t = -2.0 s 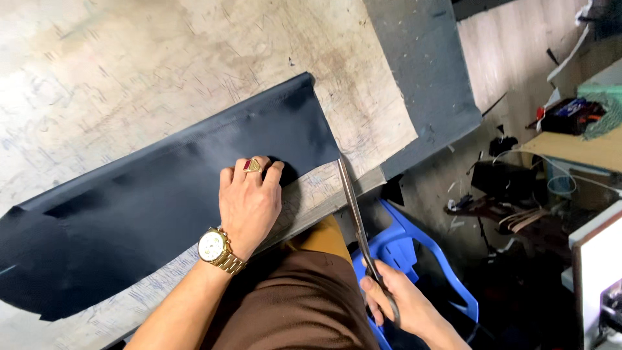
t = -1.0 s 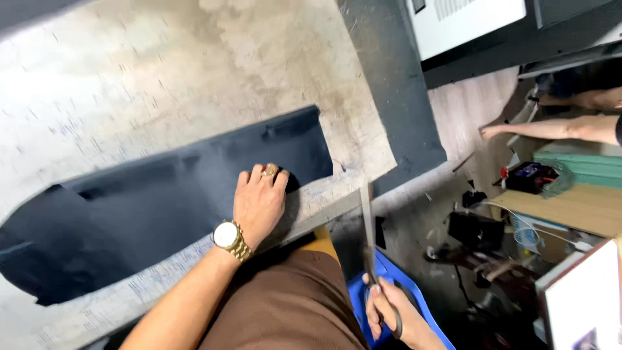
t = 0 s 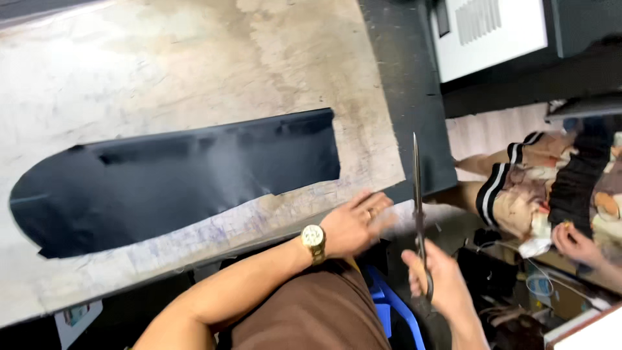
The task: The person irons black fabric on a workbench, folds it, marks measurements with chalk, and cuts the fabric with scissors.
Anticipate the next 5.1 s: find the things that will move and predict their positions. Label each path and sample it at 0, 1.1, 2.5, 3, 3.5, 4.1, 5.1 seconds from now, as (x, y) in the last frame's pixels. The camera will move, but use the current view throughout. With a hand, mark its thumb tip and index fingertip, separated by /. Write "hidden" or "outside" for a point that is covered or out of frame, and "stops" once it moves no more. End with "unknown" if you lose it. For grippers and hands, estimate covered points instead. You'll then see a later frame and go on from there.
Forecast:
large metal scissors: (419, 219) (384, 123) (415, 186) (401, 170) (395, 168) (395, 167) (349, 69)
left hand: (375, 243)/(392, 234) (144, 262)/(146, 249) (298, 210)/(300, 204) (311, 203)/(309, 196) (310, 200)/(308, 195) (308, 202)/(306, 196) (294, 235)/(288, 252)
right hand: (404, 253)/(405, 248) (389, 157)/(393, 143) (446, 206)/(441, 205) (436, 177)/(443, 182) (426, 176)/(434, 178) (432, 177)/(424, 170) (365, 104)/(380, 95)

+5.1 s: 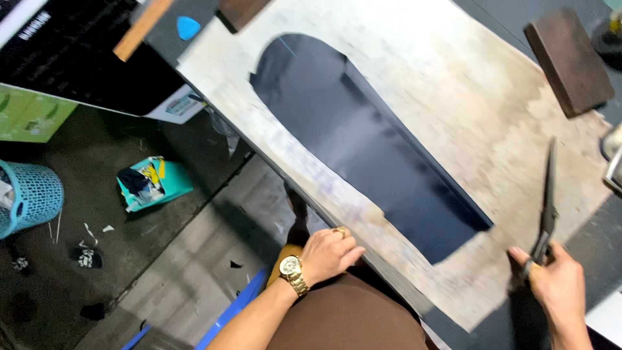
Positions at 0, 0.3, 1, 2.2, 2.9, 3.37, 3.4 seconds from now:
large metal scissors: (547, 222) (545, 213) (519, 187) stops
dark wooden block: (569, 62) (569, 62) (569, 62) (384, 175) (359, 148) (362, 142) (362, 141)
left hand: (362, 249)/(344, 252) (277, 191)/(269, 198) (225, 54)/(237, 47) (248, 78)/(260, 81) (237, 70)/(248, 71) (246, 65)/(246, 68) (246, 64)/(246, 68)
right hand: (512, 251)/(530, 262) (514, 253)/(527, 260) (424, 148)/(429, 145) (354, 173)/(396, 173) (329, 117)/(336, 116) (370, 125)/(376, 120) (370, 123)/(376, 119)

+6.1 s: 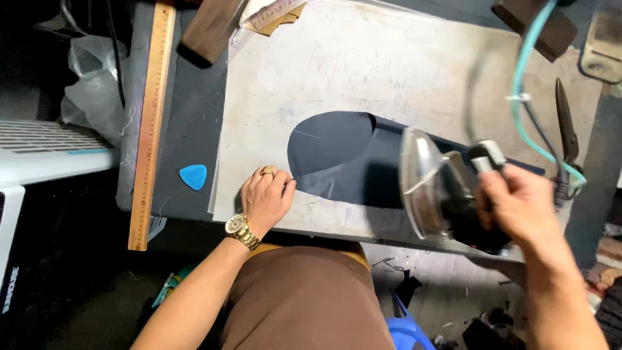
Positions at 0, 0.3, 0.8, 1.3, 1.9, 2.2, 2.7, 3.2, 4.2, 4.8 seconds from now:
steam iron: (449, 192) (347, 197) (331, 230) (419, 225) (419, 253) (388, 214) (338, 218) (561, 187) hidden hidden
blue tailor's chalk: (193, 176) (193, 176) (193, 176) (193, 176) (193, 176) (193, 176) (193, 176) (193, 176) (194, 170) (266, 190)
left hand: (292, 182)/(285, 185) (287, 180)/(285, 182) (277, 182)/(283, 180) (287, 187)/(293, 184) (287, 186)/(293, 183) (282, 190)/(290, 186) (277, 186)/(288, 182) (269, 220)/(280, 213) (197, 176)/(181, 165) (263, 193)/(254, 186)
right hand: (484, 173)/(487, 187) (345, 212)/(369, 205) (318, 261)/(342, 250) (395, 246)/(419, 240) (386, 281)/(408, 272) (373, 232)/(398, 231) (322, 246)/(350, 241) (551, 167)/(554, 187) (528, 95)/(526, 94) (304, 176)/(306, 177)

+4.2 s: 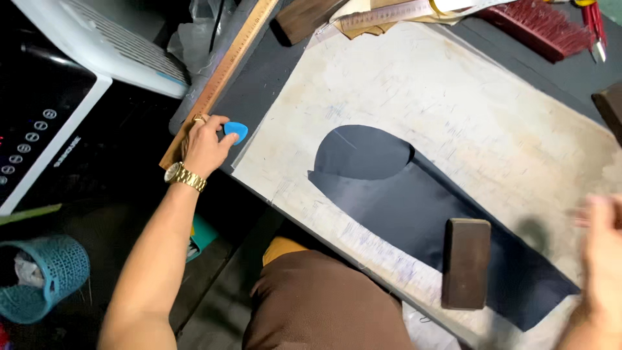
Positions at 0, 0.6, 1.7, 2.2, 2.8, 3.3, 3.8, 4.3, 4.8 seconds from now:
dark wooden block: (466, 263) (466, 263) (466, 263) (466, 263) (466, 263) (466, 263) (466, 263) (466, 263) (467, 247)
blue tailor's chalk: (235, 131) (285, 176) (302, 179) (306, 180) (294, 177) (300, 177) (298, 183) (310, 185) (386, 169)
left hand: (235, 138)/(226, 123) (281, 177)/(277, 168) (302, 184)/(305, 173) (305, 185)/(309, 176) (290, 178)/(292, 168) (298, 178)/(302, 167) (295, 184)/(299, 175) (305, 187)/(305, 171) (381, 169)/(381, 158)
right hand: (594, 202)/(593, 200) (324, 180)/(325, 182) (318, 182)/(316, 186) (317, 183)/(316, 187) (314, 184)/(312, 189) (313, 184)/(311, 191) (312, 183)/(311, 190) (380, 218)/(387, 212) (443, 260)/(473, 246)

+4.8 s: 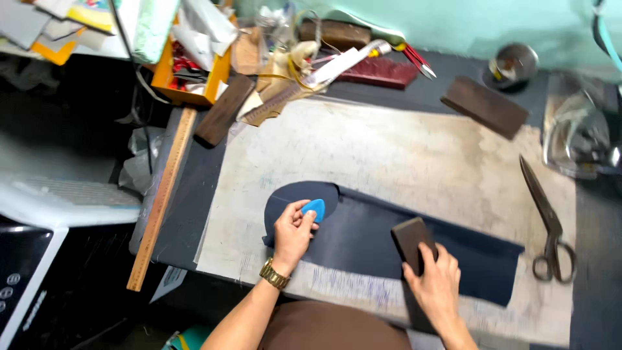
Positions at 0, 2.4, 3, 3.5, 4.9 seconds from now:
dark wooden block: (418, 248) (423, 131) stops
blue tailor's chalk: (314, 210) (340, 135) stops
yellow and white measuring tape: (309, 68) (324, 258) (286, 223) (286, 210) (319, 223)
left hand: (312, 212)/(310, 202) (248, 214)/(267, 204) (267, 223)/(271, 222) (259, 218)/(260, 206) (270, 220)/(271, 206)

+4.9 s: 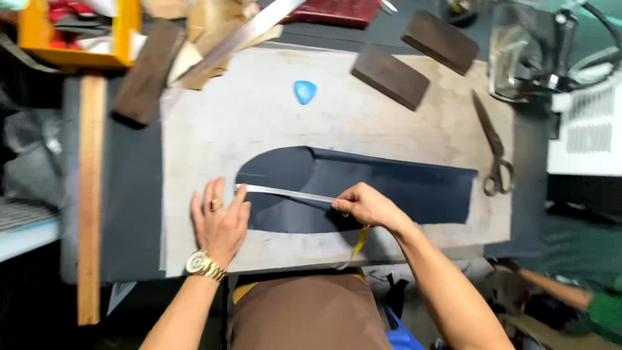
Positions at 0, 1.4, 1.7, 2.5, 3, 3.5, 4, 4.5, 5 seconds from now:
blue tailor's chalk: (305, 91) (305, 91) (302, 89) (480, 191) (477, 194) (479, 189) (361, 168) outside hidden
yellow and white measuring tape: (311, 197) (388, 191) (377, 194) (396, 189) (397, 190) (403, 190) (381, 194) (362, 188) (412, 211)
left hand: (247, 203)/(245, 187) (259, 155)/(257, 157) (304, 97)/(294, 78) (482, 199)/(481, 186) (478, 200)/(480, 187) (479, 196)/(478, 186) (361, 177)/(353, 163) (152, 1)/outside (326, 264)/(328, 264)
right hand: (337, 203)/(339, 211) (476, 199)/(477, 208) (472, 199)/(473, 207) (478, 198)/(477, 205) (476, 197)/(474, 204) (481, 200)/(479, 207) (472, 203)/(478, 212) (440, 247)/(441, 255) (515, 192)/(505, 190)

